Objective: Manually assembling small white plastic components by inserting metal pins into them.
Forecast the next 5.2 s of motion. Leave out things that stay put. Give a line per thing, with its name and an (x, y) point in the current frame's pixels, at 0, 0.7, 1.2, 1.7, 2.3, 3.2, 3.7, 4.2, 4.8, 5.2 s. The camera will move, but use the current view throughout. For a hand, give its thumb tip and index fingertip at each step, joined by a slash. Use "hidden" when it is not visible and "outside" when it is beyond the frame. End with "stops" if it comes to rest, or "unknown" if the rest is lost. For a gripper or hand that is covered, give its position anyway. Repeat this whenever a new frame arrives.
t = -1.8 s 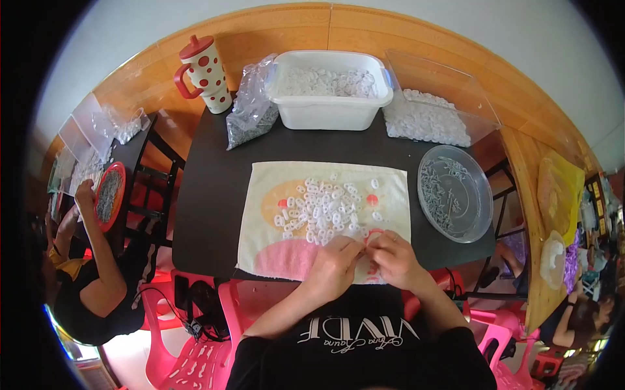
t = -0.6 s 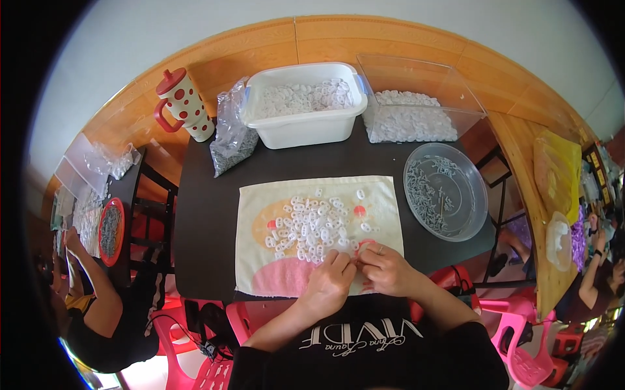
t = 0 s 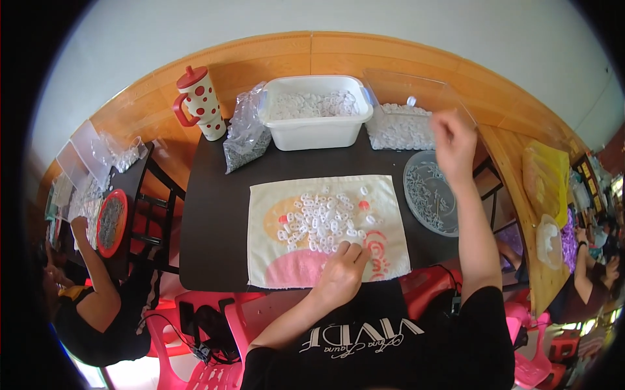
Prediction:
small white plastic insert: hidden hidden (358, 250) (352, 247) (348, 247) (358, 256) (360, 238) hidden hidden hidden
small white plastic insert: hidden hidden hidden hidden (368, 219) (368, 219) (368, 219) (367, 222) (366, 226) (368, 235)
left hand: (356, 266)/(367, 254) (366, 266)/(367, 257) (356, 258)/(357, 244) (352, 256)/(353, 240) (347, 255)/(348, 238) (357, 261)/(361, 248) (355, 256)/(366, 244) (368, 236)/(372, 227) (365, 235)/(366, 221) (360, 240)/(363, 229)
right hand: (435, 122)/(434, 122) (369, 194)/(368, 189) (373, 237)/(369, 233) (367, 238)/(361, 228) (380, 245)/(380, 243) (382, 256)/(377, 247) (388, 240)/(387, 235) (391, 239)/(389, 233) (389, 237)/(390, 228) (378, 237)/(379, 228)

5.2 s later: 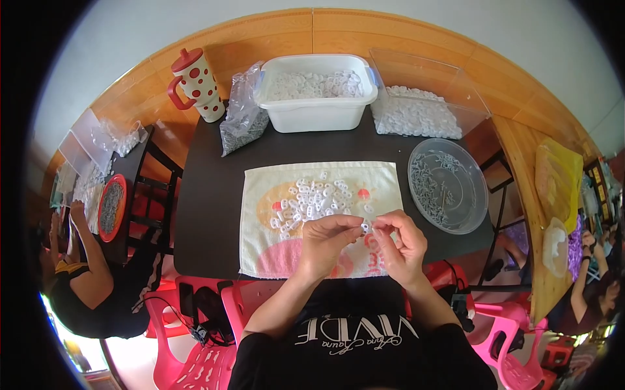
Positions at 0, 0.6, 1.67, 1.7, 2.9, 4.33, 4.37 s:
small white plastic insert: (365, 227) (365, 227) (334, 221) (335, 221) (355, 231) (358, 236) (358, 236)
white oval plastic shell: hidden hidden (360, 227) (360, 227) (380, 226) (368, 234) (368, 234)
left hand: (357, 232)/(360, 220) (357, 232)/(359, 220) (327, 225)/(328, 213) (328, 227)/(329, 215) (350, 238)/(351, 224) (352, 239)/(356, 229) (353, 239)/(356, 230)
right hand: (375, 230)/(377, 221) (373, 231)/(375, 222) (375, 233)/(369, 224) (371, 234)/(365, 224) (379, 234)/(374, 223) (374, 238)/(367, 224) (373, 238)/(366, 224)

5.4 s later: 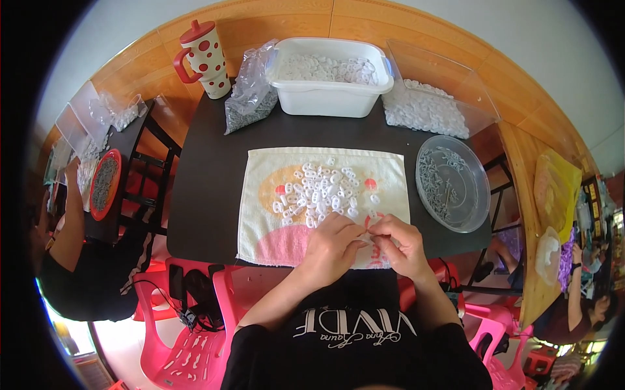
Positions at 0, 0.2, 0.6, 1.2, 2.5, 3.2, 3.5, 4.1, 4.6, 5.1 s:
left hand: (358, 241)/(362, 231) (353, 244)/(354, 241) (350, 247)/(359, 236) (351, 249)/(357, 241) (348, 248)/(351, 231) (342, 249)/(347, 238) (324, 241)/(327, 233) (318, 244)/(319, 236) (323, 243)/(324, 235) (333, 234)/(334, 226)
right hand: (377, 238)/(373, 232) (376, 242)/(366, 235) (370, 257)/(367, 252) (367, 262)/(371, 259) (392, 209)/(382, 195) (383, 210)/(382, 204) (375, 238)/(372, 233) (362, 217)/(355, 207) (354, 203)/(350, 198) (345, 198)/(340, 193)

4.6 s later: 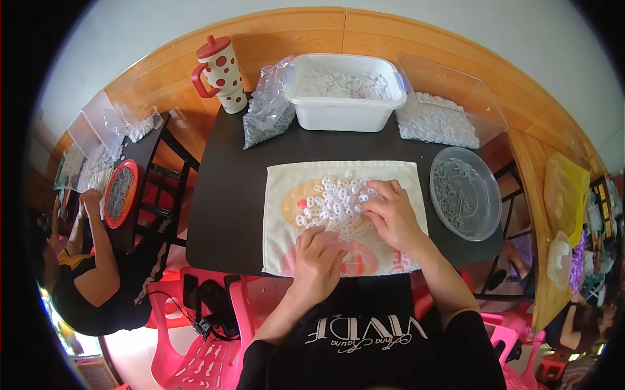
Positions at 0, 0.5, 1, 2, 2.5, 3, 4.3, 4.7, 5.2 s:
small white plastic insert: hidden hidden hidden (384, 235) (383, 235) (385, 238) (355, 219) (361, 228) (383, 239)
left hand: (342, 253)/(343, 246) (352, 244)/(353, 237) (365, 235)/(367, 224) (377, 239)/(385, 227) (377, 242)/(384, 229) (377, 244)/(385, 231) (351, 227)/(357, 213) (358, 231)/(361, 224) (378, 242)/(381, 234)
right hand: (371, 214)/(368, 209) (363, 210)/(358, 205) (381, 228)/(379, 225) (396, 239)/(394, 236) (395, 239)/(397, 232) (395, 239)/(398, 235) (394, 245)/(392, 238) (390, 249)/(388, 245) (397, 229)/(394, 222)

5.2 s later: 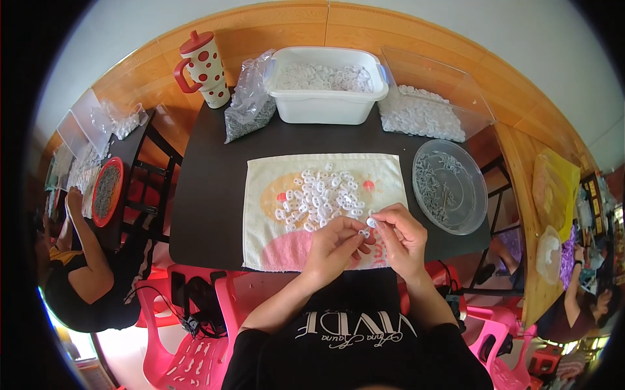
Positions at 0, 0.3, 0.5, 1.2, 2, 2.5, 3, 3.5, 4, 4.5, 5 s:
white oval plastic shell: (371, 222) (369, 224) (369, 224) (365, 231) (366, 231) (366, 232) (366, 234) (362, 237) hidden hidden hidden
left hand: (359, 236)/(362, 229) (358, 238)/(363, 219) (358, 239)/(363, 219) (361, 238)/(365, 219) (359, 238)/(363, 217) (360, 239)/(364, 219) (358, 242)/(362, 221) (356, 242)/(362, 226) (352, 245)/(359, 237) (346, 253)/(355, 246) (347, 258)/(353, 252)
right hand: (378, 223)/(374, 216) (376, 224)/(372, 218) (376, 224)/(371, 218) (371, 230)/(367, 224) (374, 237)/(368, 224) (375, 236)/(369, 225) (373, 239)/(367, 230) (375, 240)/(368, 235) (375, 245)/(366, 240) (369, 260)/(361, 248) (368, 261)/(361, 249)

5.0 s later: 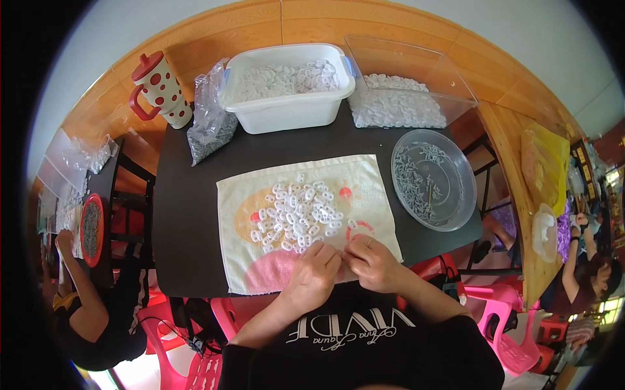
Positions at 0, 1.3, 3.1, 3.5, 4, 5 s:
small white plastic insert: hidden hidden hidden (339, 217) (344, 214) (345, 248)
left hand: (332, 268)/(337, 262) (343, 261)/(345, 244) (341, 267)/(344, 260) (342, 268)/(345, 260) (342, 267)/(346, 258) (341, 251)/(346, 242)
right hand: (355, 268)/(345, 257) (354, 254)/(350, 248) (354, 204)/(345, 197) (352, 217)/(339, 211) (352, 211)/(345, 206) (444, 194)/(441, 187)

